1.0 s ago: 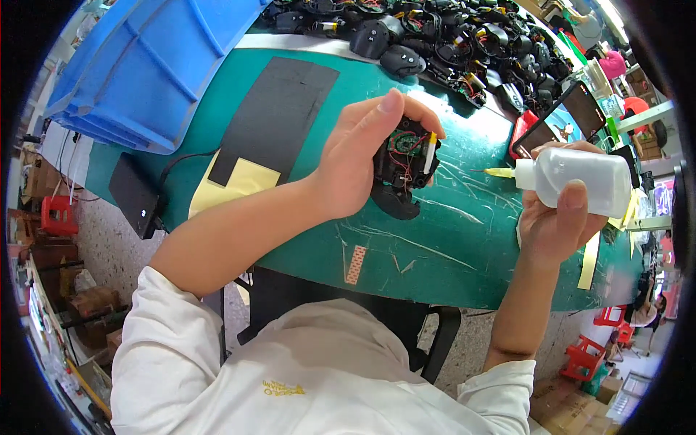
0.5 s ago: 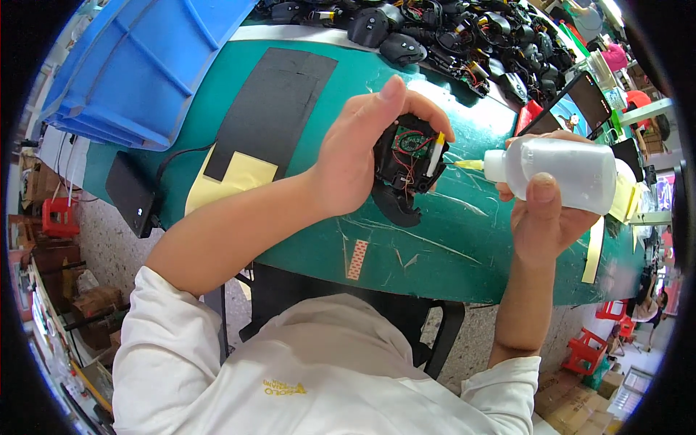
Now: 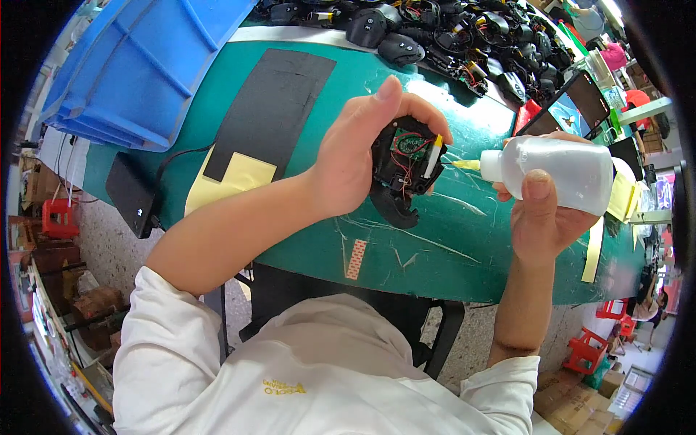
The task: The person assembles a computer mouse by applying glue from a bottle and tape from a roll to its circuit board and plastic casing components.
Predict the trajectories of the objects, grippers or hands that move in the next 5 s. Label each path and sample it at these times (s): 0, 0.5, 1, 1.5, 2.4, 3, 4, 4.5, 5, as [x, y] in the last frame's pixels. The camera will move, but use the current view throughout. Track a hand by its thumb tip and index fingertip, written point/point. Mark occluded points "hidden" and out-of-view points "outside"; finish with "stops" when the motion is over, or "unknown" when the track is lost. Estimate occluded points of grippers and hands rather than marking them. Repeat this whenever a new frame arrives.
open black mouse assembly with wired cover: [407, 163] [404, 159] [405, 160] [415, 160] [413, 161] [393, 112] [360, 374] [383, 360] [376, 342]
translucent glue bottle with yellow nozzle: [549, 174] [550, 179] [539, 177] [511, 181] [505, 174] [471, 200] [478, 209] stops
left hand: [376, 61]/[445, 137] [370, 60]/[443, 129] [368, 57]/[442, 125] [384, 61]/[453, 128] [385, 69]/[452, 131] [367, 48]/[407, 85] [278, 384]/[354, 333] [296, 369]/[386, 340] [327, 300]/[375, 318]
right hand: [524, 174]/[551, 130] [520, 183]/[542, 141] [514, 184]/[544, 133] [463, 193]/[503, 144] [447, 190]/[504, 132] [477, 216]/[464, 184] [371, 366]/[397, 336] [376, 363]/[441, 334] [384, 354]/[444, 356]

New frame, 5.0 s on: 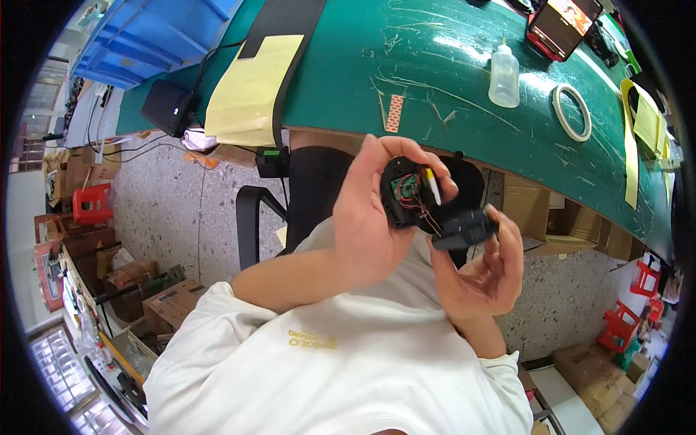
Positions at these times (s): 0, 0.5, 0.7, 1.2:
open black mouse assembly with wired cover: [422, 202] [436, 245] [436, 252] [430, 238]
left hand: [363, 138]/[417, 157] [346, 210]/[445, 190] [360, 246]/[447, 195] [321, 228]/[447, 199]
right hand: [431, 244]/[502, 223] [447, 285]/[465, 303] [428, 291]/[468, 308] [444, 275]/[443, 279]

